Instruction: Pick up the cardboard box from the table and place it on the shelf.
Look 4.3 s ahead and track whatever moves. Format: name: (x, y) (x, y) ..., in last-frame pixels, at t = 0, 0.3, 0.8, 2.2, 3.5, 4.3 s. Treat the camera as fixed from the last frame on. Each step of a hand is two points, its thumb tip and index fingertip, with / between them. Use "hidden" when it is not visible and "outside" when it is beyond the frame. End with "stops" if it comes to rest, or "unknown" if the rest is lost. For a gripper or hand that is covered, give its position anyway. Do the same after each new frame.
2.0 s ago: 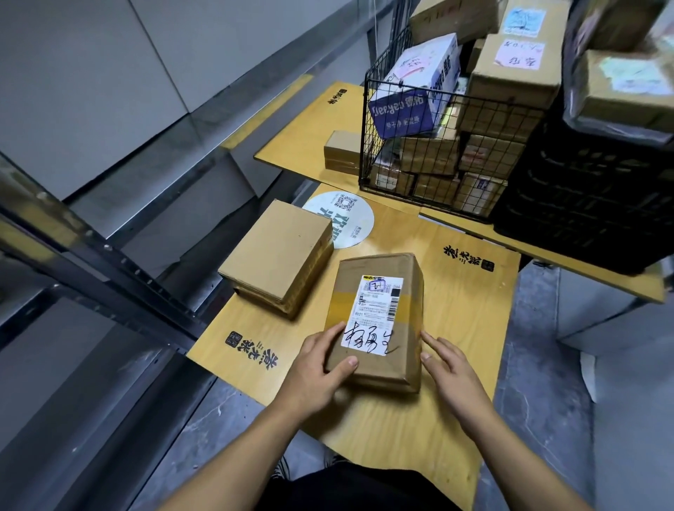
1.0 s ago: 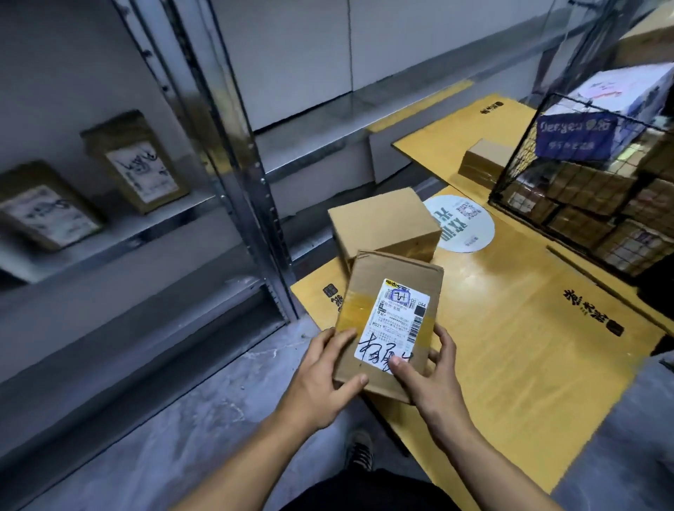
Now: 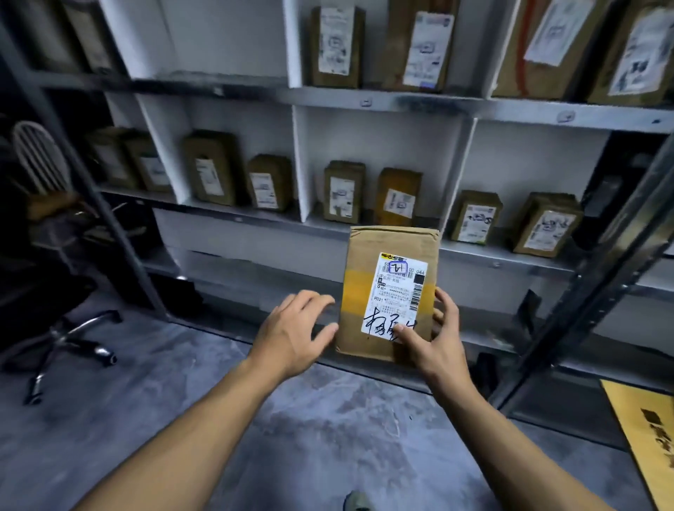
cardboard box with yellow tape band and signed label: (388, 293) (297, 228) (195, 93) (170, 28) hidden hidden
left hand: (332, 323)/(329, 301) (242, 266)/(238, 241) (144, 155)/(139, 133) (122, 71)/(127, 56) (327, 197)/(348, 181) (569, 361)/(602, 352)
right hand: (395, 327)/(433, 288) (306, 258)/(336, 216) (202, 123)/(229, 87) (175, 52)/(193, 19) (359, 227)/(381, 229) (618, 446)/(662, 466)

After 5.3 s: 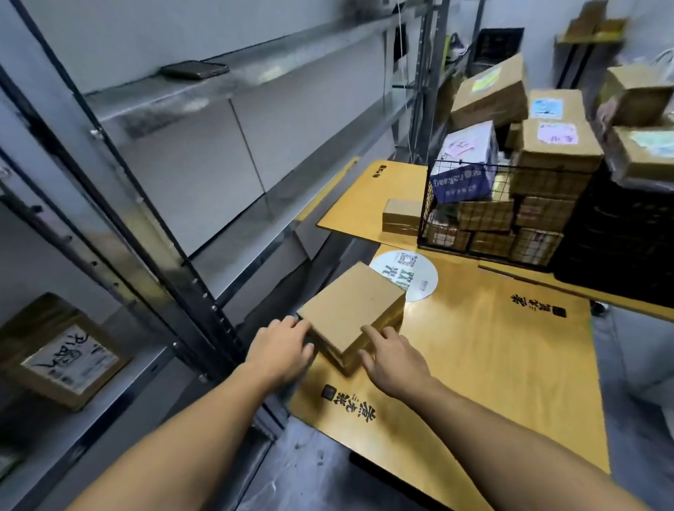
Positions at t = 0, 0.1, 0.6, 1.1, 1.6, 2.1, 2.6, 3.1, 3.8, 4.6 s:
cardboard box with label marked 7786: (353, 314) (352, 311) (364, 315) (390, 333) (418, 338) (453, 367) (437, 361) (314, 377) outside hidden
left hand: (311, 339)/(309, 321) (315, 325)/(313, 310) (327, 308)/(325, 289) (358, 324)/(358, 306) (378, 339)/(381, 321) (421, 369)/(418, 340) (408, 382)/(400, 349) (290, 438)/(271, 403) unknown
right hand: (360, 347)/(364, 323) (356, 336)/(360, 314) (361, 337)/(368, 320) (409, 346)/(419, 336) (431, 352)/(441, 329) (495, 369)/(498, 356) (448, 389)/(471, 365) (326, 410)/(345, 367) outside unknown

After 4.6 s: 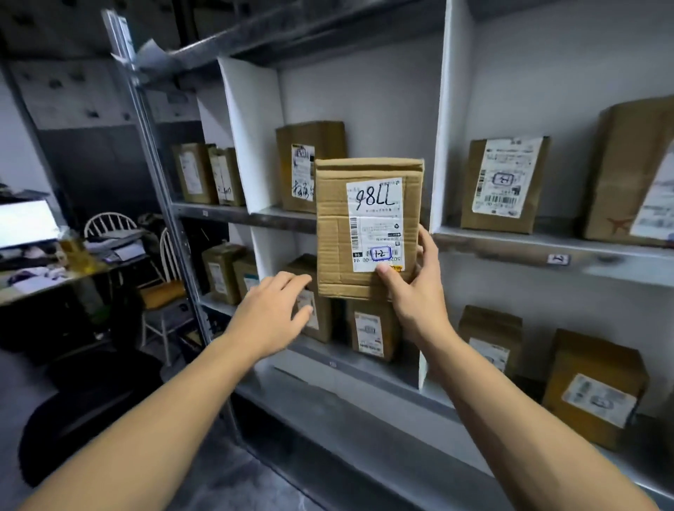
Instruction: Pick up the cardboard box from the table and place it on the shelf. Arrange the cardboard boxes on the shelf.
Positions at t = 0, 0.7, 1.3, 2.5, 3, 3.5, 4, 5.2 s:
cardboard box with label marked 7786: (369, 229) (370, 161) (383, 166) (365, 161) stops
cardboard box with blue-topped white label: (194, 173) (194, 173) (194, 173) (194, 173) (194, 173) (209, 171) stops
small cardboard box with label marked 0753: (226, 176) (226, 176) (226, 176) (226, 176) (226, 176) (240, 172) (246, 172) (235, 168)
left hand: (309, 304)/(307, 274) (313, 225)/(314, 202) (277, 214)/(282, 193) (172, 202)/(172, 185) (174, 167)/(174, 152) (195, 147)/(195, 135) (194, 147)/(194, 135) (206, 163)/(215, 148)
right hand: (380, 264)/(415, 224) (377, 185)/(406, 153) (381, 189)/(411, 170) (200, 188)/(207, 172) (199, 161)/(205, 146) (212, 156)/(218, 141) (216, 155)/(224, 140) (232, 166)/(245, 154)

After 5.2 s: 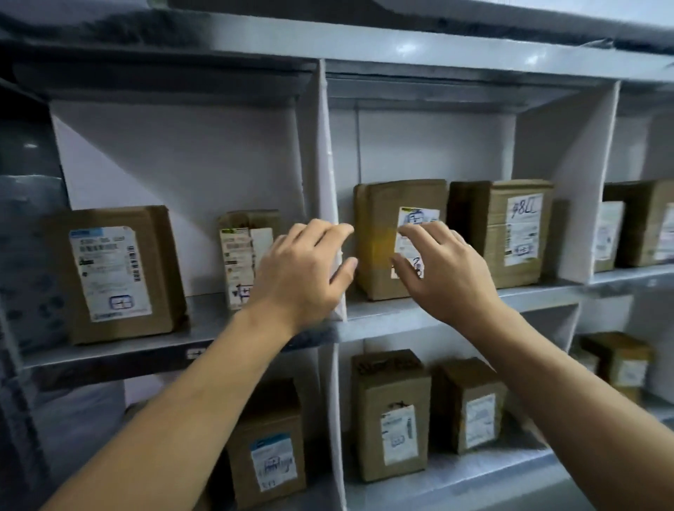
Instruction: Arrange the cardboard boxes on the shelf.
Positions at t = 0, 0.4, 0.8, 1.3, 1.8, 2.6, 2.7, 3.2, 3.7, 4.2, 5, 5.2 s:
cardboard box with yellow tape band and signed label: (398, 237) (410, 245) (403, 243) (394, 248) (394, 248) (386, 244) stops
cardboard box with label marked 7786: (503, 232) (503, 232) (503, 232) (503, 232) (503, 232) (503, 232) (503, 232) (514, 233) (516, 231) (518, 231) (512, 229) (512, 229)
left hand: (351, 256)/(346, 227) (411, 213)/(400, 182) (402, 192)/(386, 166) (398, 198)/(384, 177) (399, 196)/(385, 178) (411, 172)/(395, 156) (435, 165)/(420, 149) (513, 187)/(496, 163) (511, 190)/(492, 176) (513, 188)/(492, 176) (641, 205)/(628, 182) (662, 221)/(654, 195)
right hand: (394, 256)/(403, 234) (453, 212)/(459, 181) (429, 183)/(433, 164) (423, 192)/(424, 172) (419, 196)/(423, 173) (444, 175)/(448, 149) (471, 168)/(473, 147) (529, 190)/(524, 171) (537, 191)/(532, 177) (537, 186)/(534, 170) (659, 226)/(656, 204) (662, 233)/(659, 209)

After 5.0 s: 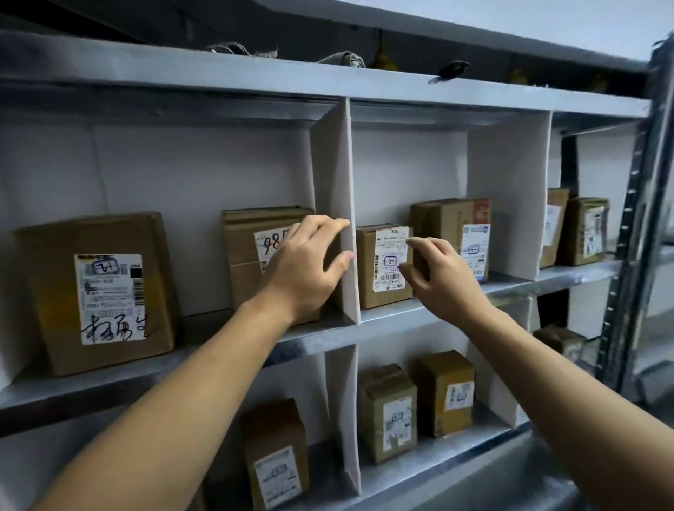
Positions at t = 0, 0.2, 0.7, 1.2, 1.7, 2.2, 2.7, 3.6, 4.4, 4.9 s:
large cardboard box with red corner print: (455, 234) (455, 234) (455, 234) (455, 234) (455, 234) (455, 234) (457, 244) (463, 245) (477, 238) (477, 238)
left hand: (347, 250)/(344, 222) (385, 265)/(383, 234) (402, 241)/(386, 211) (387, 240)/(373, 224) (386, 238)/(370, 223) (397, 218)/(384, 199) (464, 212)/(450, 190) (467, 225)/(456, 199) (494, 232)/(485, 209) (555, 237)/(547, 212)
right hand: (400, 266)/(406, 239) (415, 270)/(420, 242) (405, 240)/(401, 219) (406, 238)/(400, 225) (402, 239)/(398, 225) (426, 235)/(420, 219) (480, 212)/(479, 192) (489, 217)/(489, 195) (517, 242)/(514, 227) (571, 251)/(570, 235)

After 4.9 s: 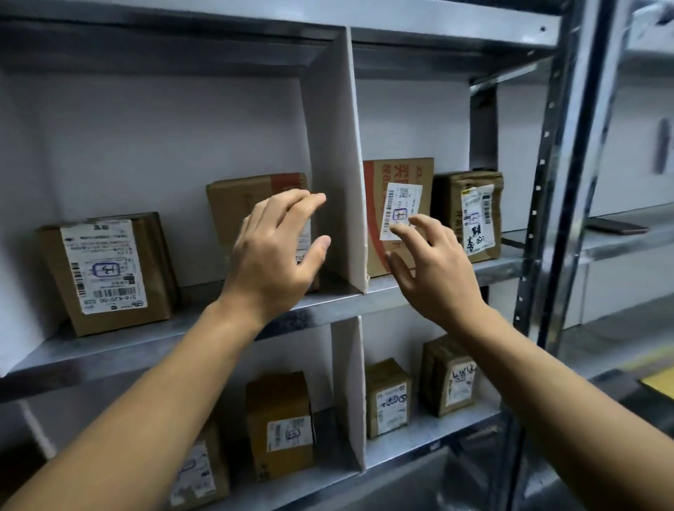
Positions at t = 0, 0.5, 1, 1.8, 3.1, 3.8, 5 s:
cardboard box with curved red stripe: (398, 211) (398, 211) (398, 218) (404, 218) (413, 208) hidden hidden
dark taped cardboard box with handwritten label: (469, 216) (469, 216) (479, 215) (488, 216) (507, 210) hidden hidden
left hand: (322, 236)/(315, 195) (449, 189)/(446, 151) (426, 178)/(412, 145) (429, 177)/(415, 151) (378, 247)/(363, 214) outside unknown
right hand: (390, 254)/(397, 229) (468, 205)/(476, 178) (450, 202)/(455, 168) (463, 201)/(469, 168) (437, 211)/(437, 191) outside outside

